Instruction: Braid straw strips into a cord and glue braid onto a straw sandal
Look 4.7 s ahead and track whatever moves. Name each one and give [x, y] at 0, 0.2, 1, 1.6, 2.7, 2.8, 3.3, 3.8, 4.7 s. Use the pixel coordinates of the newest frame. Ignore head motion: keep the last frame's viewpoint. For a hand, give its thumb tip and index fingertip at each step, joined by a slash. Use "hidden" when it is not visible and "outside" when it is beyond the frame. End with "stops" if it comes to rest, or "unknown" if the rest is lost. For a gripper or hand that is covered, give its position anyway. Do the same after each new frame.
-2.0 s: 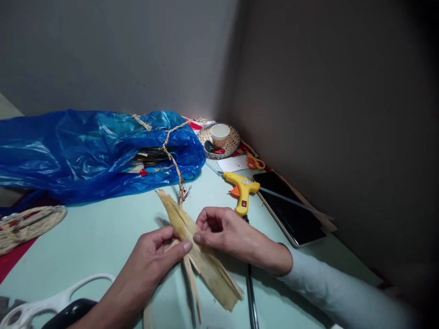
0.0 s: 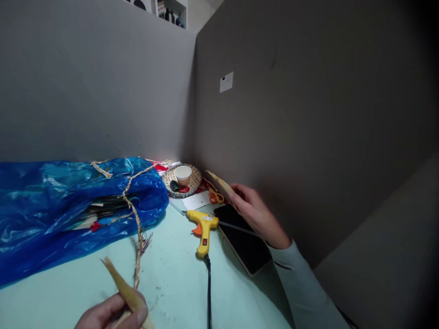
yellowish straw strip: hidden [136, 306] [185, 295] [168, 307] [177, 243] [175, 302] [146, 303] [145, 303] hidden
narrow straw strip: [223, 186] [215, 196] [227, 222] [227, 222] hidden hidden hidden hidden hidden
right hand: [232, 193]/[228, 195] [214, 201]/[209, 196] [159, 263]/[169, 257] [152, 284]/[163, 285] [175, 258]/[181, 273] [165, 292]/[166, 325] [152, 312]/outside [152, 320]/outside outside

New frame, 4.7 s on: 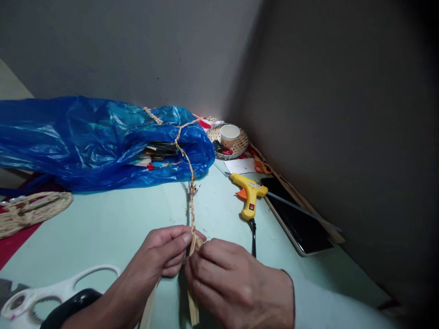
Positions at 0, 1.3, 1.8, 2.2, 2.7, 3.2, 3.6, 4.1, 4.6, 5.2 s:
left hand: [203, 235]/[203, 245] [192, 248]/[190, 265] [194, 272]/[201, 270] [202, 233]/[199, 246] [203, 237]/[191, 260] [200, 241]/[198, 265] [199, 237]/[198, 257] [197, 242]/[193, 232] [188, 266]/[193, 275] unknown
right hand: [195, 288]/[194, 293] [193, 239]/[195, 267] [190, 239]/[193, 258] [197, 241]/[187, 266] [212, 259]/[205, 257] [192, 265]/[189, 263] [200, 238]/[201, 244] [196, 243]/[201, 268] [197, 244]/[195, 262] [192, 248]/[190, 260]

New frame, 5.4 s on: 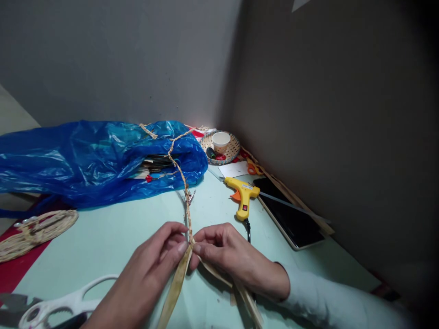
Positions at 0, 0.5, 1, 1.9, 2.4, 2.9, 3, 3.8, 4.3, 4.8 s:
left hand: [190, 243]/[191, 244] [200, 246]/[193, 271] [200, 246]/[201, 258] [189, 255]/[189, 268] [186, 283]/[196, 280] [186, 253]/[189, 256] [193, 249]/[194, 250] [197, 256]/[183, 283] [194, 259]/[185, 280] [193, 265]/[197, 281]
right hand: [190, 248]/[189, 268] [202, 256]/[206, 270] [192, 283]/[195, 284] [195, 251]/[195, 271] [191, 257]/[201, 280] [189, 253]/[192, 267] [191, 252]/[193, 271] [200, 276]/[203, 285] [189, 307]/[191, 298] [188, 266]/[191, 288]

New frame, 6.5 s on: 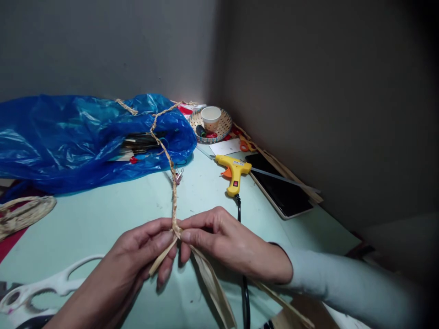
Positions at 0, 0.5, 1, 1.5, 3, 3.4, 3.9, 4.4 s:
left hand: [183, 230]/[189, 226] [177, 229]/[172, 226] [179, 246]/[175, 243] [181, 234]/[176, 247] [182, 240]/[179, 246] [178, 245]/[174, 258] unknown
right hand: [180, 236]/[179, 265] [187, 239]/[187, 263] [184, 241]/[185, 262] [185, 244]/[187, 263] [178, 242]/[185, 252] [181, 241]/[188, 252] [175, 245]/[178, 254] [175, 251]/[181, 254]

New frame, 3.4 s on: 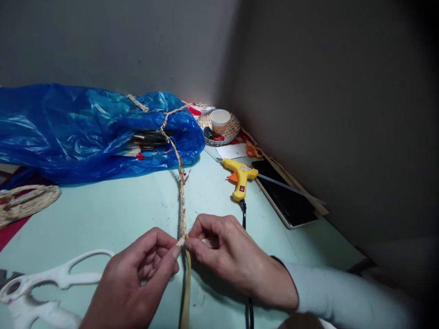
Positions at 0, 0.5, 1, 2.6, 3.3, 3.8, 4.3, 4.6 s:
narrow straw strip: hidden hidden hidden [276, 149] [258, 139] [225, 216] [205, 248] [208, 259]
right hand: [189, 242]/[195, 254] [183, 246]/[186, 255] [183, 252]/[188, 256] [276, 164]/[268, 166] [273, 157]/[267, 159] [237, 226]/[234, 257] [220, 253]/[236, 292] [222, 276]/[240, 307]

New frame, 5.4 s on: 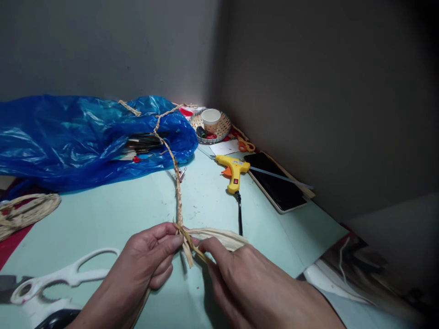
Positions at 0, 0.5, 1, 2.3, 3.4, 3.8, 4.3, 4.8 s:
braided straw cord: [178, 189] [178, 190] [176, 192] [169, 194] [171, 196] [171, 195] [172, 196] [175, 198]
narrow straw strip: [200, 254] [193, 251] [205, 282] hidden hidden hidden hidden hidden
left hand: [190, 233]/[185, 240] [189, 230]/[183, 241] [184, 229]/[181, 249] [184, 238]/[187, 244] [172, 248]/[169, 259] [165, 272]/[174, 282] [162, 304]/[185, 255] [189, 255]/[187, 244]
right hand: [213, 282]/[196, 258] [218, 291]/[183, 248] [201, 248]/[196, 228] [173, 283]/[178, 279] [176, 244]/[187, 259] [181, 244]/[201, 256] [170, 253]/[165, 264] [176, 250]/[182, 272]

